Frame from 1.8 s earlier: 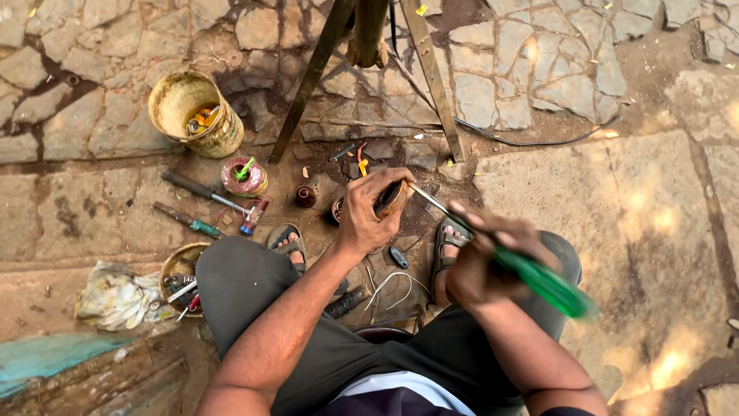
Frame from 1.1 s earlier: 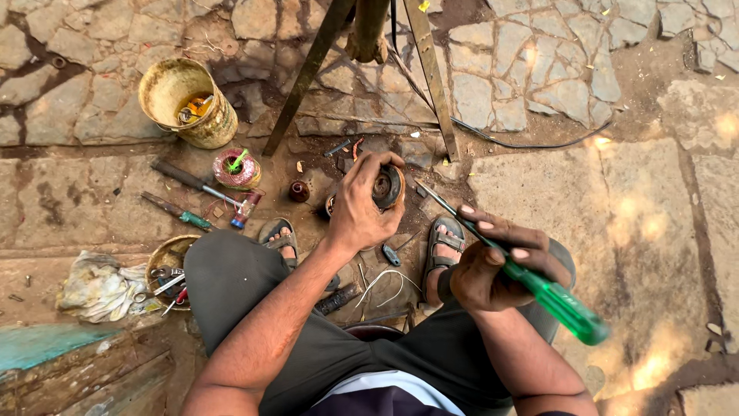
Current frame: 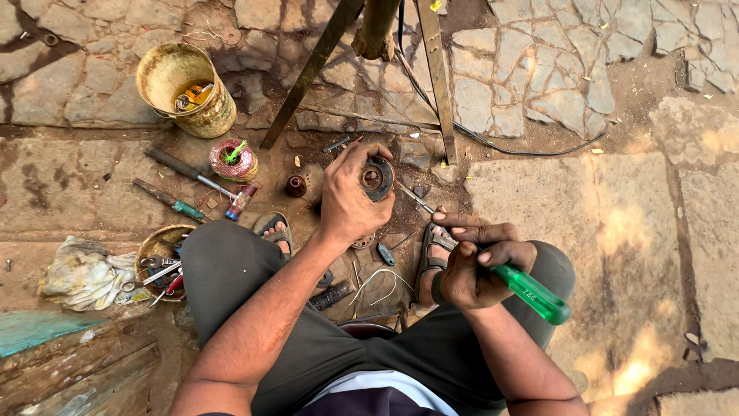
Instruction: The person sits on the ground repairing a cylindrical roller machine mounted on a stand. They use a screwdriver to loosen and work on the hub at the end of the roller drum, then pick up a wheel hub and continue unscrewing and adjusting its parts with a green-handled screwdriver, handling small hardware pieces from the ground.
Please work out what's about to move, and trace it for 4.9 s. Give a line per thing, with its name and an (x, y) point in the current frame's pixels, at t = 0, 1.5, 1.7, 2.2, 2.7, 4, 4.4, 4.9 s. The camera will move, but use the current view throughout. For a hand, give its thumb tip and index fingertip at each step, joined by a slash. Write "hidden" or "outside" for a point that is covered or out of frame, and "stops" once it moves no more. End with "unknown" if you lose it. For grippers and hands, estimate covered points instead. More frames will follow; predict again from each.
green-handled screwdriver: (490, 261) (470, 265) (481, 260) (510, 237) (496, 230) (496, 205) (465, 220) (453, 239)
round metal disc with centre hole: (374, 177) (372, 172) (379, 180) (389, 195) (395, 198) (387, 188) (370, 172) (379, 177)
left hand: (389, 186)/(385, 161) (387, 182)/(372, 143) (394, 187)/(382, 146) (404, 204)/(398, 135) (409, 207)/(399, 137) (398, 204)/(398, 164) (386, 183)/(378, 150) (397, 177)/(380, 146)
right hand: (466, 239)/(489, 249) (446, 246)/(469, 261) (459, 242)/(479, 254) (490, 224)/(513, 233) (475, 220)/(497, 224) (476, 205)/(498, 205) (453, 214)/(472, 216) (438, 226)/(456, 234)

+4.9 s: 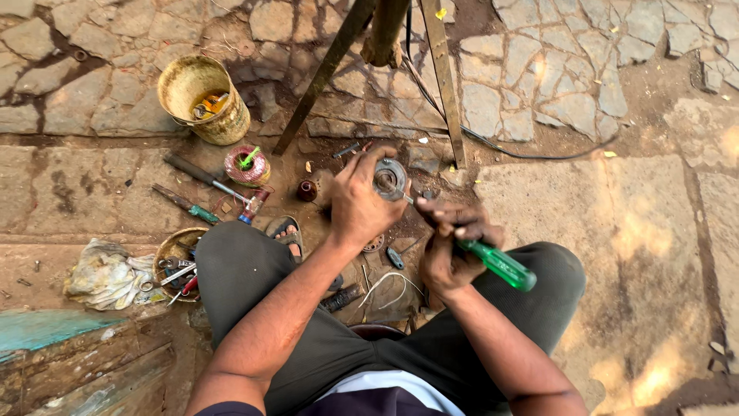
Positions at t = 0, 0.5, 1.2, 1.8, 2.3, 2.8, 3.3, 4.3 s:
green-handled screwdriver: (460, 238) (518, 205) (508, 179) (513, 161) (508, 161) (505, 170) (487, 196) (487, 197)
round metal disc with centre hole: (388, 179) (370, 171) (406, 183) (408, 195) (405, 193) (403, 183) (393, 167) (392, 167)
left hand: (405, 179)/(388, 150) (402, 188)/(381, 152) (379, 166)/(411, 158) (395, 179)/(416, 175) (392, 175)/(413, 170) (382, 166)/(404, 156) (366, 159)/(388, 139) (370, 167)/(385, 138)
right hand: (445, 226)/(463, 234) (510, 197)/(527, 192) (473, 175)/(520, 159) (474, 169)/(515, 148) (467, 169)/(503, 147) (473, 175)/(519, 158) (460, 187)/(499, 184) (471, 182)/(502, 187)

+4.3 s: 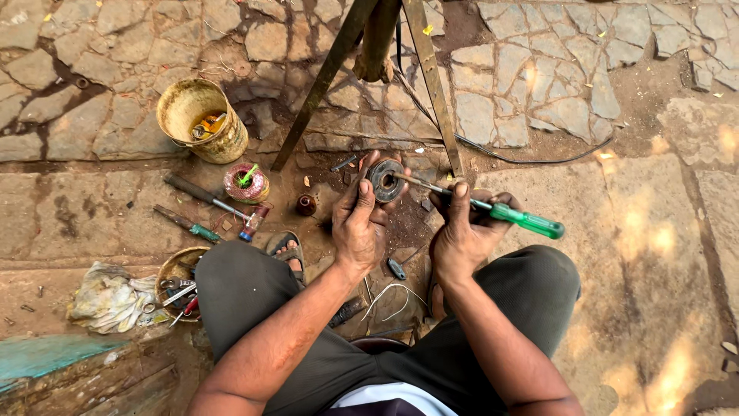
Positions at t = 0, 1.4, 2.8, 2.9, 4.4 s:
green-handled screwdriver: (482, 206) (423, 187) (387, 241) (402, 227) (383, 241)
round metal disc with centre hole: (386, 180) (384, 193) (367, 181) (369, 178) (369, 176)
left hand: (363, 182)/(377, 153) (353, 178)/(392, 173) (324, 172)/(370, 157) (323, 172)/(372, 158) (310, 165)/(371, 152)
right hand: (464, 192)/(495, 195) (395, 176)/(398, 176) (368, 223)/(373, 187) (371, 223)/(372, 182) (382, 233)/(362, 190)

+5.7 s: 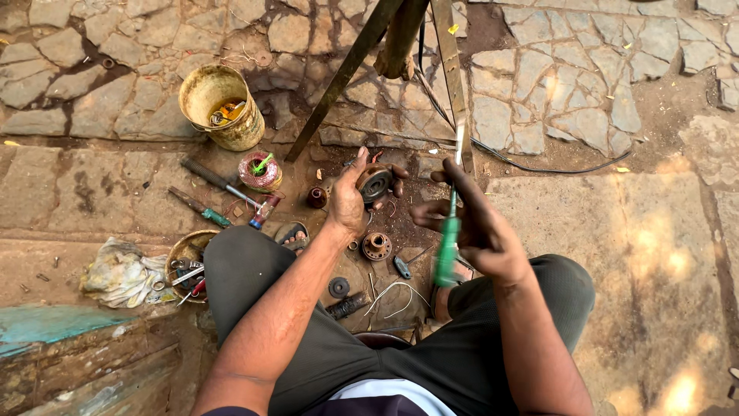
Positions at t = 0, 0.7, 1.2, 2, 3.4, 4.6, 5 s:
green-handled screwdriver: (453, 208) (447, 233) (447, 222) (446, 240) (432, 237) (447, 233) (448, 234)
left hand: (359, 149)/(398, 174) (373, 167)/(391, 177) (410, 184)/(411, 181) (379, 168)/(396, 178) (365, 167)/(383, 174) (373, 162)/(393, 176) (374, 165)/(390, 183)
right hand: (448, 250)/(449, 171) (416, 207)/(411, 182) (425, 201)/(422, 193) (395, 213)/(416, 202) (385, 204)/(404, 205) (384, 215)/(404, 170) (390, 211)/(402, 172)

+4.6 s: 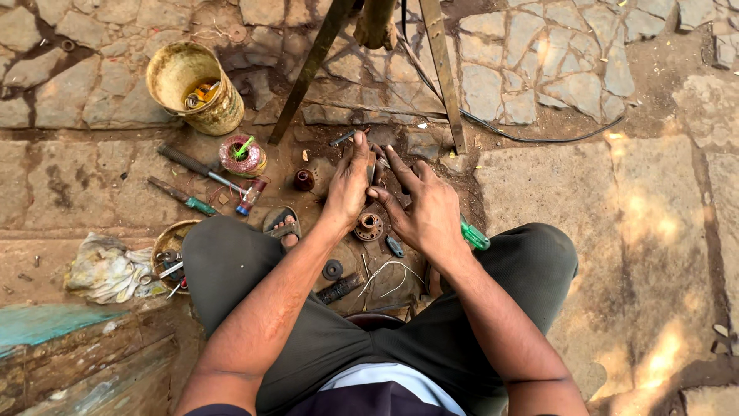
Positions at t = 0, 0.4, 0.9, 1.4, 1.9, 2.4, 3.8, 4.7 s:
green-handled screwdriver: (436, 210) (437, 212) (426, 217) (417, 221) (418, 220) (420, 215) (456, 192) (439, 206)
round metal disc with centre hole: (372, 169) (372, 169) (366, 169) (359, 167) (359, 169) (356, 165) (368, 180) (359, 167)
left hand: (356, 139)/(378, 153) (358, 142)/(376, 161) (348, 140)/(377, 154) (334, 143)/(371, 165) (334, 152)/(370, 168) (327, 153)/(365, 167) (373, 174)/(376, 174) (361, 159)/(365, 162)
right hand: (371, 195)/(390, 146) (377, 191)/(387, 148) (379, 200)/(379, 157) (375, 212)/(371, 164) (376, 211)/(372, 169) (380, 202)/(372, 171) (387, 214)/(401, 149) (378, 191)/(394, 155)

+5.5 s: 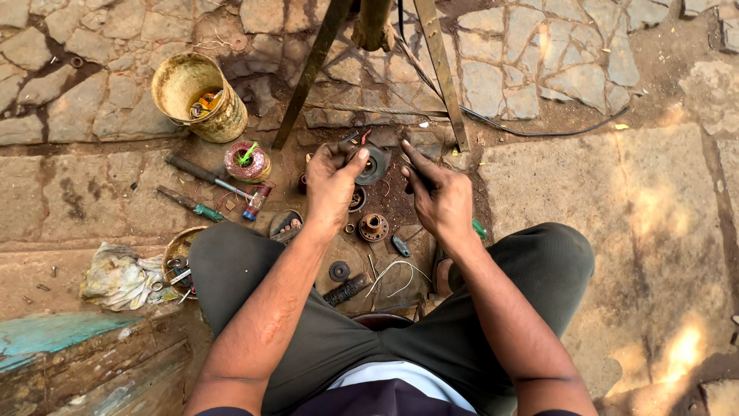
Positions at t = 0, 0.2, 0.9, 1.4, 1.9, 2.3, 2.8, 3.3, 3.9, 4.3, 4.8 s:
green-handled screwdriver: (445, 203) (445, 201) (445, 196) (428, 211) (438, 204) (456, 198) (425, 203) (409, 222) (411, 224) (403, 227) (406, 216)
round metal disc with centre hole: (367, 164) (370, 170) (371, 171) (366, 159) (354, 144) (362, 163) (359, 166) (356, 173) (353, 170) (348, 167) (348, 163)
left hand: (365, 155)/(358, 149) (367, 160)/(366, 149) (366, 164)/(364, 156) (359, 155)/(352, 152) (346, 140)/(346, 137) (328, 131)/(372, 143) (339, 138)/(367, 144) (340, 150)/(361, 151) (335, 148)/(358, 150) (327, 149)/(350, 147) (326, 151)/(347, 148)
right hand: (404, 170)/(405, 143) (400, 171)/(399, 146) (376, 200)/(392, 148) (379, 182)/(394, 152) (394, 171)/(399, 156) (405, 173)/(413, 167) (395, 182)/(395, 171) (383, 192)/(385, 189) (383, 193)/(386, 190) (380, 196)/(381, 190) (374, 192)/(377, 187)

